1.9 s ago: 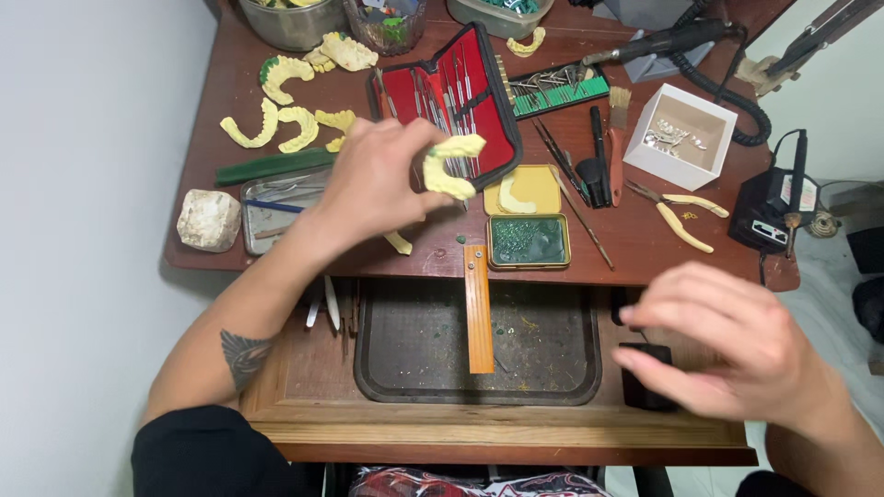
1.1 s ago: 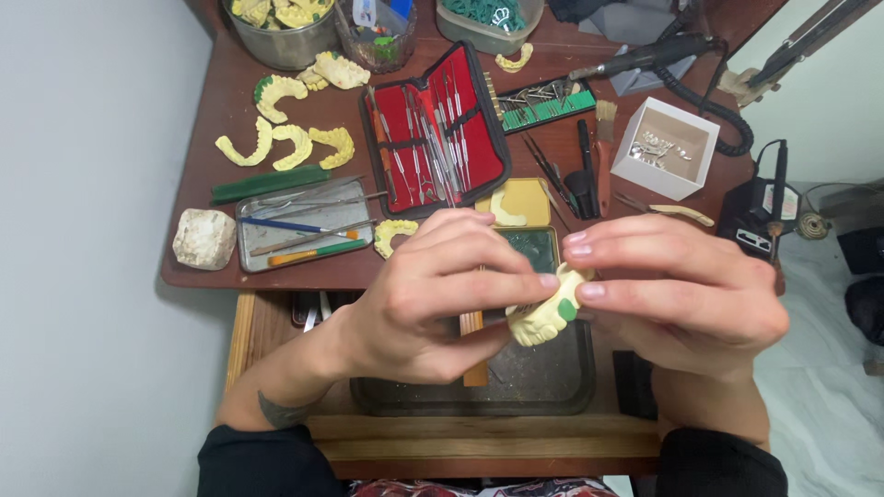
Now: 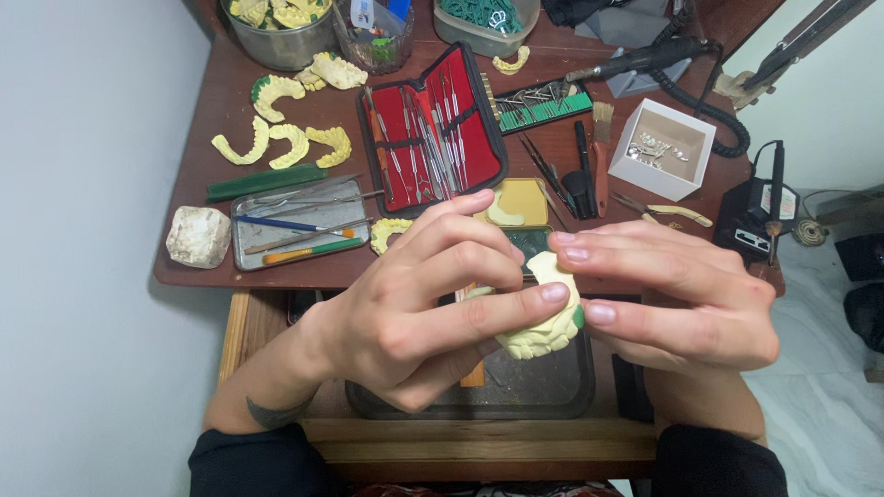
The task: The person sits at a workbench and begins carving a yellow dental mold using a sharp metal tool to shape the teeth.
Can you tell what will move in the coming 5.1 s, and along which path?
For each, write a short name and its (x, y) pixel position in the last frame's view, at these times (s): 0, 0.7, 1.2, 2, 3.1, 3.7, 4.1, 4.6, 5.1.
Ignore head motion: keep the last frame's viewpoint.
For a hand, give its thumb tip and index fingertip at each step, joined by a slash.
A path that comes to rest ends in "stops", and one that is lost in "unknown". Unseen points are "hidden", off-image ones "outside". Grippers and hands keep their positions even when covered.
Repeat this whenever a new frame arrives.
yellow dental mold with handwriting: (541, 315) (548, 288) (546, 277) (544, 314) (535, 334) (531, 332) (545, 295) stops
small green wax tooth cap: (577, 316) (578, 306) (575, 310) (573, 321) (567, 323) (564, 333) (563, 332) (566, 323) (569, 314)
left hand: (496, 325)/(556, 297) (497, 332)/(556, 301) (530, 309)/(556, 308) (510, 352)/(552, 328) (496, 382)/(550, 321) (484, 343)/(546, 322) (474, 335)/(545, 323) (467, 332)/(548, 340) (516, 357)/(548, 325)
right hand: (586, 321)/(587, 309) (581, 312)/(584, 296) (589, 322)/(578, 307) (570, 328)/(576, 312) (561, 326)/(566, 303) (560, 335)/(568, 323) (583, 324)/(570, 329) (586, 326)/(567, 331) (576, 316)/(579, 309)

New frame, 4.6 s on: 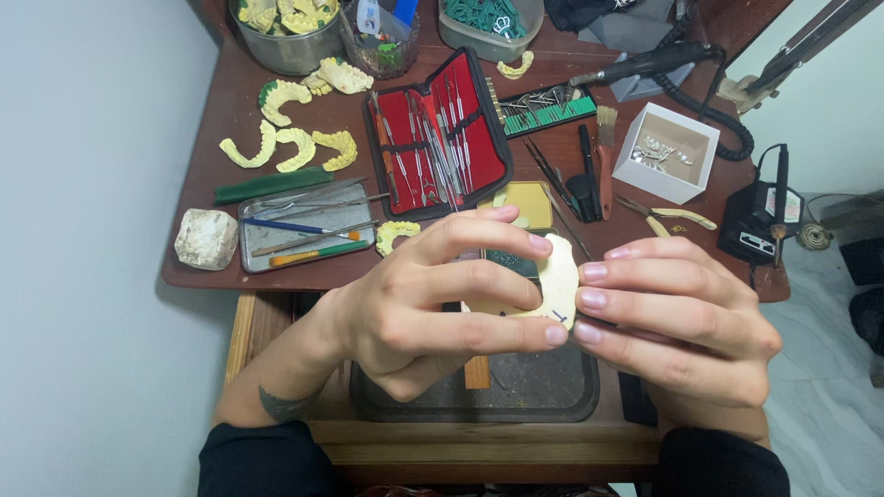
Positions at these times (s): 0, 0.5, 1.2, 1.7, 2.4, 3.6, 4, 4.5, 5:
yellow dental mold with handwriting: (551, 293) (553, 294) (557, 303) (560, 300) (533, 319) (553, 281) (549, 281) (545, 309) (554, 323)
small green wax tooth cap: (574, 323) (577, 315) (573, 320) (563, 312) (554, 294) (561, 312) (563, 308) (564, 325) (564, 342)
left hand: (476, 332)/(556, 340) (525, 357)/(556, 325) (532, 359)/(548, 326) (534, 349)/(545, 311) (504, 349)/(522, 287) (534, 344)/(538, 296) (538, 350)/(538, 297) (531, 376)/(540, 310) (518, 365)/(546, 318)
right hand: (593, 327)/(574, 331) (583, 317)/(586, 309) (589, 330)/(589, 318) (573, 317)/(585, 320) (545, 336)/(580, 332) (580, 315)/(585, 316) (591, 323)/(579, 313) (591, 332)/(576, 330) (577, 347)/(577, 352)

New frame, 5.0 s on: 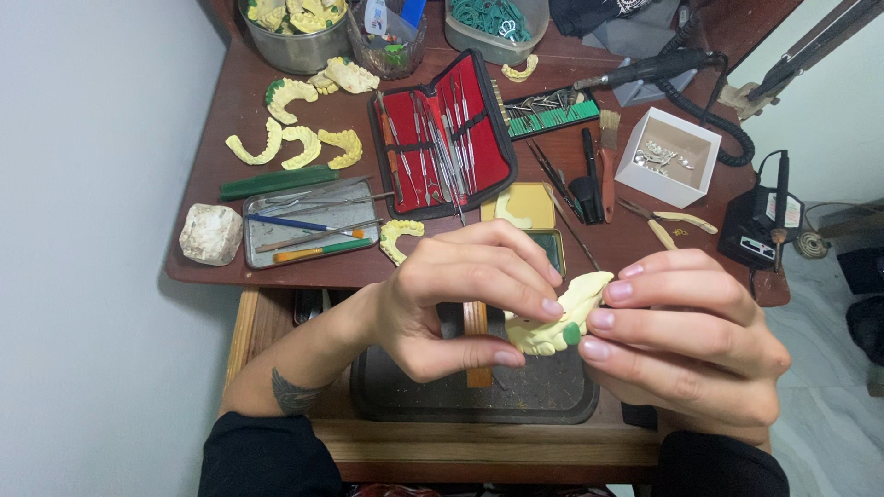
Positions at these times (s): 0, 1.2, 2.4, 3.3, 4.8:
yellow dental mold with handwriting: (559, 318) (495, 177) (548, 274) (560, 312) (566, 324)
small green wax tooth cap: (572, 333) hidden hidden (531, 205) (531, 205)
left hand: (523, 358)/(552, 311) (511, 243)/(474, 108) (554, 317)/(537, 219) (548, 391)/(560, 241) (536, 377)/(583, 258)
right hand: (582, 341)/(581, 346) (557, 207)/(557, 192) (561, 334)/(577, 305) (570, 380)/(584, 332) (549, 397)/(577, 362)

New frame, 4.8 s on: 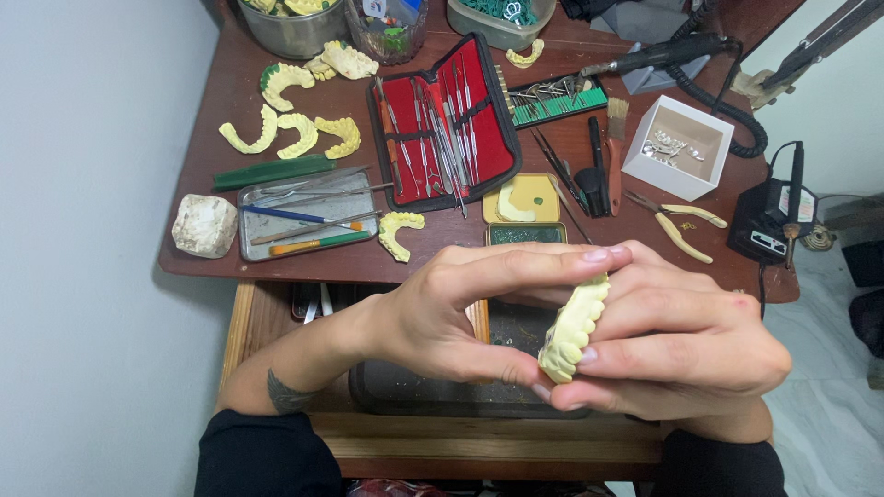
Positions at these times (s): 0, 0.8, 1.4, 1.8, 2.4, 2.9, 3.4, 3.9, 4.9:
yellow dental mold with handwriting: (572, 329) (411, 145) (406, 131) (431, 142) (464, 182) (516, 261) (535, 276) stops
thin metal carving tool: hidden hidden hidden hidden (591, 54) (672, 338) (690, 363) stops
left hand: (539, 384)/(591, 259) (462, 207)/(396, 71) (461, 188)/(385, 66) (478, 198)/(414, 83) (503, 238)/(462, 122) (544, 326)/(530, 204) (543, 358)/(554, 206) stops
right hand: (552, 403)/(583, 368) (580, 180)/(585, 185) (459, 181)/(480, 182) (439, 140)/(450, 156) (551, 126)/(561, 91) (615, 331)/(642, 312) (627, 344)/(655, 334) (624, 340)/(658, 340) (625, 346)/(655, 342)

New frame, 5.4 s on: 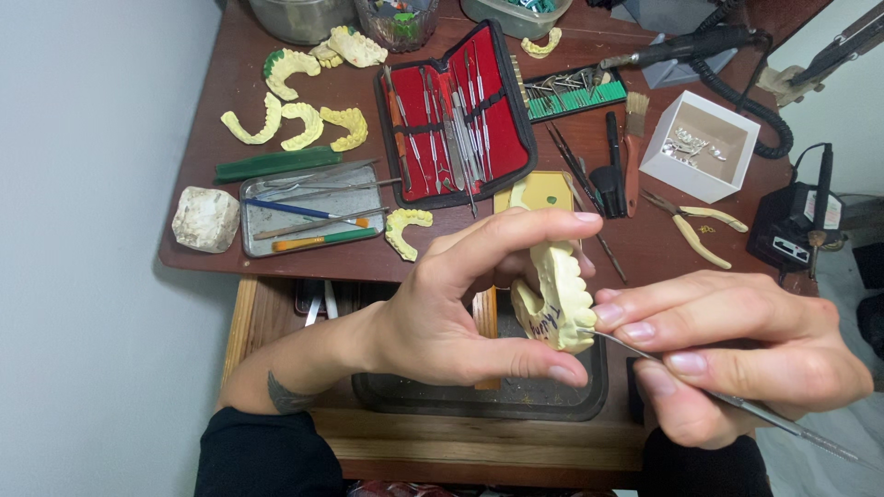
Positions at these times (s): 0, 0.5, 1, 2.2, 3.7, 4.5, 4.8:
right hand: (649, 369)/(686, 369) (653, 379)/(688, 380) (654, 367)/(689, 367) (653, 371)/(688, 367) (650, 373)/(684, 369) (651, 379)/(687, 371) (669, 405)/(685, 375)

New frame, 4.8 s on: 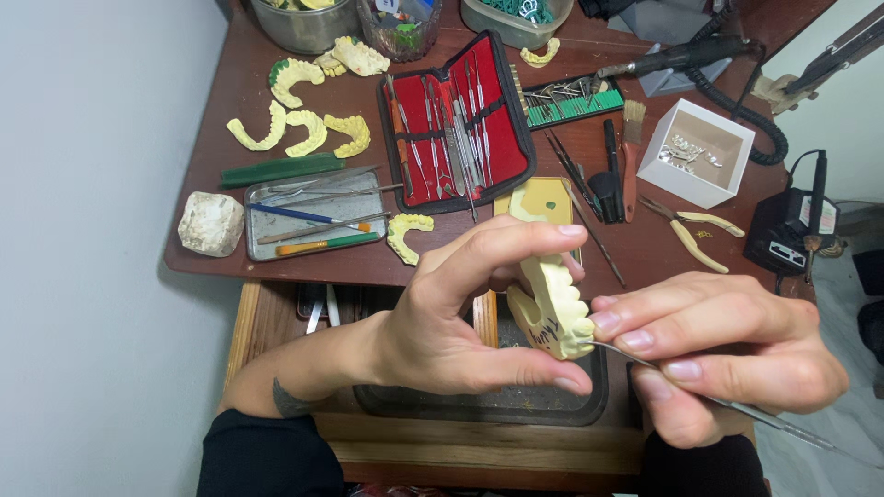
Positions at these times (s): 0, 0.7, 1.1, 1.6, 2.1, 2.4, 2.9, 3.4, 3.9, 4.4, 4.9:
yellow dental mold with handwriting: (557, 306) (560, 330) (557, 349) (560, 319) (552, 312) (553, 312) (553, 315) (553, 318) (555, 326) (556, 332) (562, 349)
thin metal carving tool: (721, 400) (738, 420) (734, 451) (721, 425) (710, 415) (709, 416) (710, 419) (710, 422) (718, 430) (705, 440) (704, 448)
left hand: (571, 393)/(568, 235) (573, 418)/(572, 255) (575, 438)/(575, 279) (573, 408)/(566, 258) (577, 396)/(549, 251) (579, 396)/(549, 251) (580, 397)/(552, 253) (580, 401)/(555, 256) (582, 408)/(556, 264) (583, 410)/(554, 270) (560, 427)/(606, 260)
right hand: (664, 402)/(679, 373) (677, 399)/(706, 399) (670, 426)/(697, 426) (678, 433)/(703, 393) (648, 380)/(682, 384) (646, 383)/(677, 383) (656, 404)/(679, 386) (650, 396)/(680, 392) (655, 411)/(683, 397) (659, 452)/(683, 412) (668, 446)/(693, 426)

